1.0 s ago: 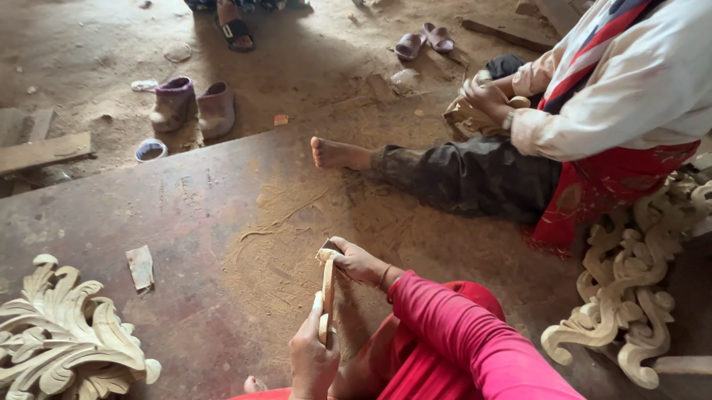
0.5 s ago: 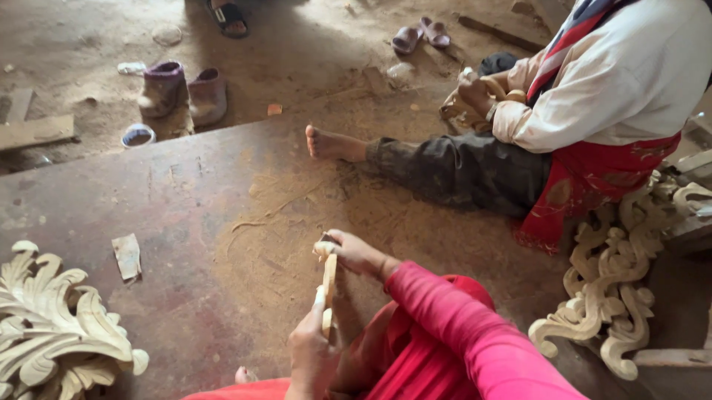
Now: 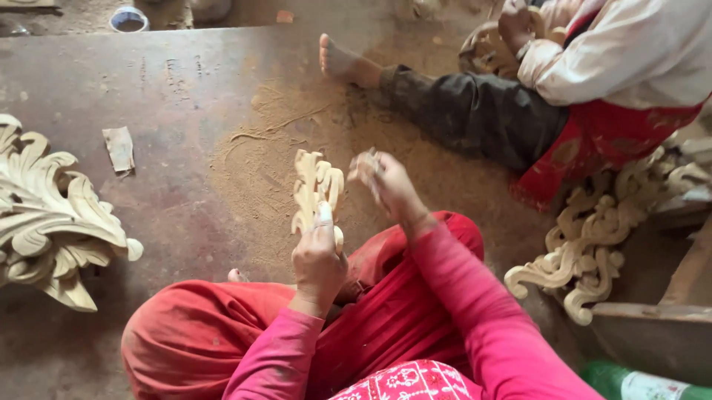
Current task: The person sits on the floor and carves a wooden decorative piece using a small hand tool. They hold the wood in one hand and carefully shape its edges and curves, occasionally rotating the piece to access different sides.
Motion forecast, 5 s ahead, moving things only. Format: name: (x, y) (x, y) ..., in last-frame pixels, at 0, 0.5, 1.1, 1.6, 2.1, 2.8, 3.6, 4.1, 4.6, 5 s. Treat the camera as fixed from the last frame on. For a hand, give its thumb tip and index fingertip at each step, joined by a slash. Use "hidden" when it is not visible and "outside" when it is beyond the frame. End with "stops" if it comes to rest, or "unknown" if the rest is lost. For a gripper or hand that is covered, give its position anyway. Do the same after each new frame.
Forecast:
carved wooden leaf ornament: (316, 193) (309, 213) (267, 206) (283, 218) (286, 218) (290, 205) (318, 223) (308, 255) (290, 311) (316, 280)
small folded sandpaper piece: (368, 166) (366, 187) (402, 183) (372, 162) (378, 161) (327, 171) (345, 169) (334, 189) (329, 220) (315, 218)
left hand: (333, 237)/(324, 204) (358, 257)/(341, 221) (247, 248)/(236, 227) (285, 248)/(278, 231) (284, 244)/(283, 233) (304, 225)/(301, 217) (323, 240)/(316, 228) (293, 299)/(302, 275) (290, 282)/(298, 259) (331, 292)/(315, 242)
right hand: (362, 159)/(358, 160) (349, 203)/(347, 190) (391, 213)/(384, 178) (356, 179)/(356, 160) (381, 155)/(367, 159) (318, 173)/(316, 159) (342, 165)/(344, 154) (338, 181)/(337, 182) (322, 221)/(327, 221) (309, 220)/(315, 216)

